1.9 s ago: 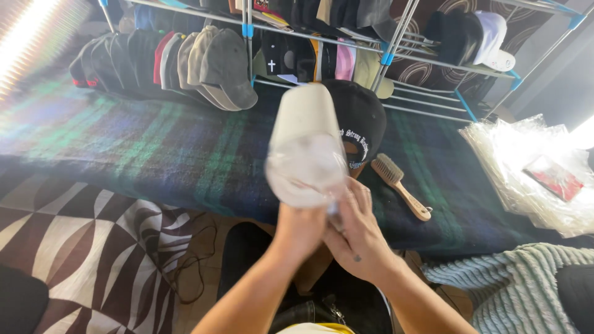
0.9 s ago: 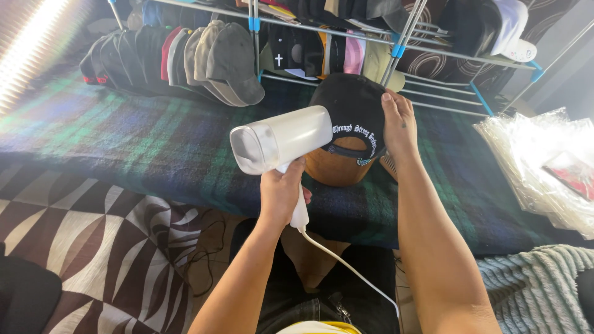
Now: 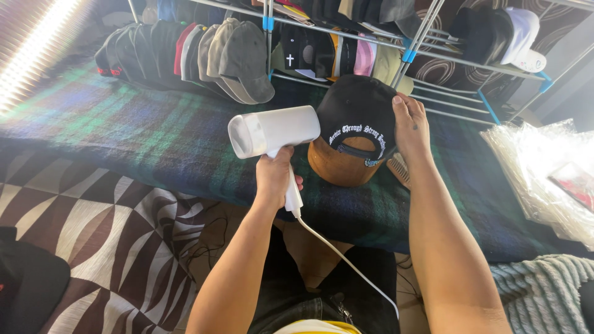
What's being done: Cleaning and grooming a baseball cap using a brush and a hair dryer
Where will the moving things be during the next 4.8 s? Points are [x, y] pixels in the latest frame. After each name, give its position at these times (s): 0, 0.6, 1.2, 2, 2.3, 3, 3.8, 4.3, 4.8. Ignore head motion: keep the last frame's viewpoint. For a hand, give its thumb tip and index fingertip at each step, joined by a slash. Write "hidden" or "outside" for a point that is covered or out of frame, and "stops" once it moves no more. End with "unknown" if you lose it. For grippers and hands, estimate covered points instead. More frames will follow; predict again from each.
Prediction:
white corded hair dryer: [276, 135] [286, 144] [272, 140] [263, 124] [303, 58] [328, 45] [274, 116] [291, 114] [305, 165]
left hand: [290, 148]/[285, 158] [302, 156]/[302, 173] [289, 154]/[290, 168] [278, 140]/[271, 148] [312, 95]/[307, 87] [320, 54]/[300, 43] [274, 130]/[267, 139] [304, 137]/[288, 143] [309, 182]/[311, 169]
right hand: [395, 99]/[397, 94] [365, 75]/[368, 80] [366, 80]/[368, 82] [380, 64]/[374, 85] [398, 59]/[378, 83] [399, 58]/[380, 87] [393, 58]/[381, 83] [392, 62]/[382, 86] [395, 64]/[383, 87]

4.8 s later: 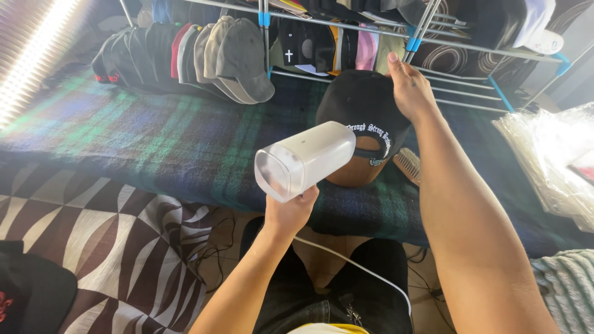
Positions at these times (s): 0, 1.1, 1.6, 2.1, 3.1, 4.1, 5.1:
white corded hair dryer: [304, 162] hidden [551, 165] outside [481, 82] [495, 151] [479, 149]
left hand: [309, 180]/[311, 166] [386, 111]/[375, 90] [442, 213]/[439, 163] [346, 143]/[319, 111] [343, 151]/[318, 120] [343, 152]/[318, 121] [301, 108]/[307, 113]
right hand: [395, 52]/[384, 77] [431, 135]/[428, 166] [456, 183]/[440, 193] [450, 102]/[460, 83] [464, 91]/[455, 114] [434, 164]/[438, 175] [483, 152]/[476, 171]

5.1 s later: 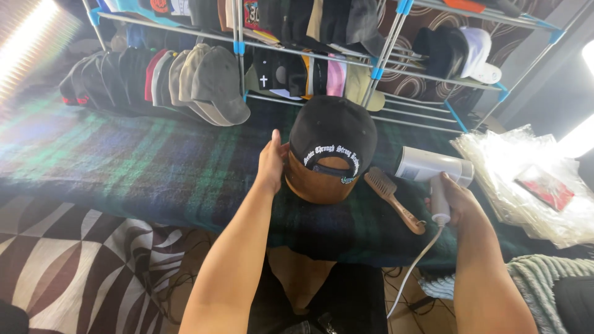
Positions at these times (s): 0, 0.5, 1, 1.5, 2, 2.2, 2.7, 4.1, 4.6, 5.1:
black baseball cap with white lettering: [333, 136] [335, 134] [335, 135] [360, 88] [417, 65] [422, 51] [343, 86] [328, 156] [331, 159] [332, 159]
left hand: [275, 132]/[281, 136] [290, 123]/[298, 128] [290, 119]/[298, 123] [306, 56]/[303, 40] [439, 102]/[476, 83] [368, 81]/[378, 45] [296, 102]/[297, 70] [292, 112]/[300, 112] [294, 114]/[305, 127] [291, 120]/[304, 133]
right hand: [442, 170]/[439, 188] [430, 181]/[443, 197] [379, 127]/[363, 143] [416, 76]/[399, 81] [463, 27]/[463, 49] [449, 13]/[461, 43] [376, 104]/[381, 104] [378, 129]/[371, 126] [374, 134]/[368, 130] [375, 138]/[371, 131]

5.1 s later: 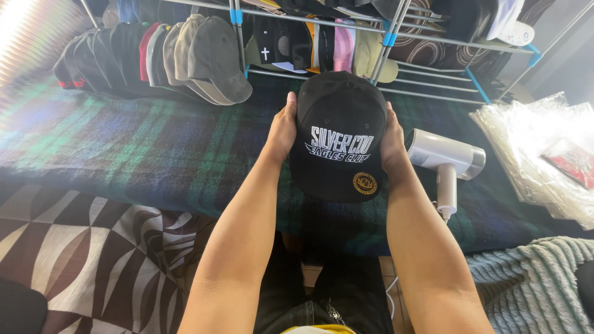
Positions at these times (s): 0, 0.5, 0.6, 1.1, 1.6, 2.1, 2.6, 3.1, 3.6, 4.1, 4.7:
white corded hair dryer: [446, 158] [446, 158] [446, 158] [442, 161] [451, 135] [247, 168] [255, 41] [238, 46] [217, 119] [224, 116] [213, 120]
left hand: [294, 93]/[309, 108] [276, 115]/[282, 123] [282, 138]/[279, 140] [290, 175]/[276, 164] [350, 233]/[356, 212] [314, 173]/[330, 174] [283, 75]/[273, 73] [290, 53]/[276, 49] [269, 131]/[266, 139] [263, 129]/[261, 136] [261, 127]/[257, 131]
right hand: [386, 110]/[382, 103] [391, 114]/[389, 110] [433, 127]/[435, 130] [443, 175]/[449, 188] [469, 169]/[510, 155] [313, 205]/[328, 227] [399, 102]/[403, 96] [390, 90]/[379, 97] [385, 91]/[374, 96] [387, 91]/[375, 97] [382, 91]/[376, 97]

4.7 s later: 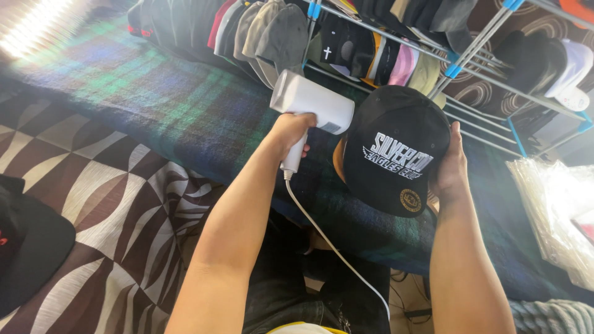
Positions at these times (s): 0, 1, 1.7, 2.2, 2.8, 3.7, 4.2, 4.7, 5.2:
white corded hair dryer: [312, 105] [321, 97] [313, 93] [321, 104] [321, 92] [409, 57] [328, 84] [314, 88] [437, 79]
left hand: [316, 123]/[307, 126] [323, 122]/[315, 130] [319, 115]/[313, 124] [321, 129]/[313, 135] [327, 110]/[319, 114] [393, 56]/[383, 30] [326, 103]/[314, 103] [315, 119]/[299, 118] [403, 113]/[387, 102]
right hand: [448, 119]/[433, 124] [413, 83]/[417, 93] [415, 85]/[417, 100] [416, 83]/[413, 101] [423, 82]/[414, 94] [444, 86]/[427, 93] [444, 88]/[423, 97] [448, 96]/[423, 100] [449, 100]/[427, 102]

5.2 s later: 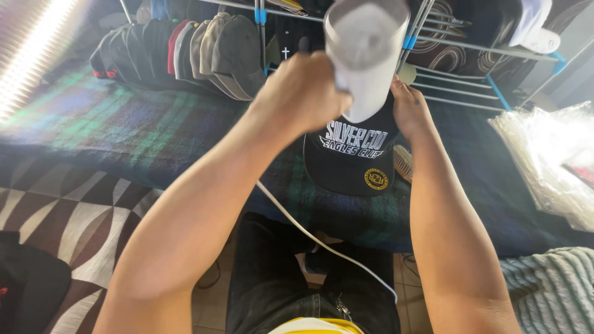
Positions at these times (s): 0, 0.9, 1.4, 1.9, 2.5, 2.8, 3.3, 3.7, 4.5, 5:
white corded hair dryer: [364, 58] [287, 142] [288, 150] [283, 143] [267, 109] [262, 126] [280, 139] [269, 115] [286, 39] [300, 28]
left hand: [340, 98]/[325, 90] [286, 167]/[277, 147] [308, 169]/[295, 148] [301, 163]/[302, 164] [282, 122]/[279, 128] [276, 146]/[272, 151] [294, 156]/[295, 155] [280, 135]/[276, 141] [283, 68]/[271, 73] [290, 55]/[273, 53]
right hand: [395, 74]/[379, 79] [394, 72]/[379, 77] [394, 75]/[382, 77] [395, 73]/[382, 77] [393, 73]/[381, 76] [380, 66]/[383, 83] [363, 56]/[376, 71] [362, 57]/[382, 66] [401, 62]/[381, 75] [403, 71]/[391, 81]

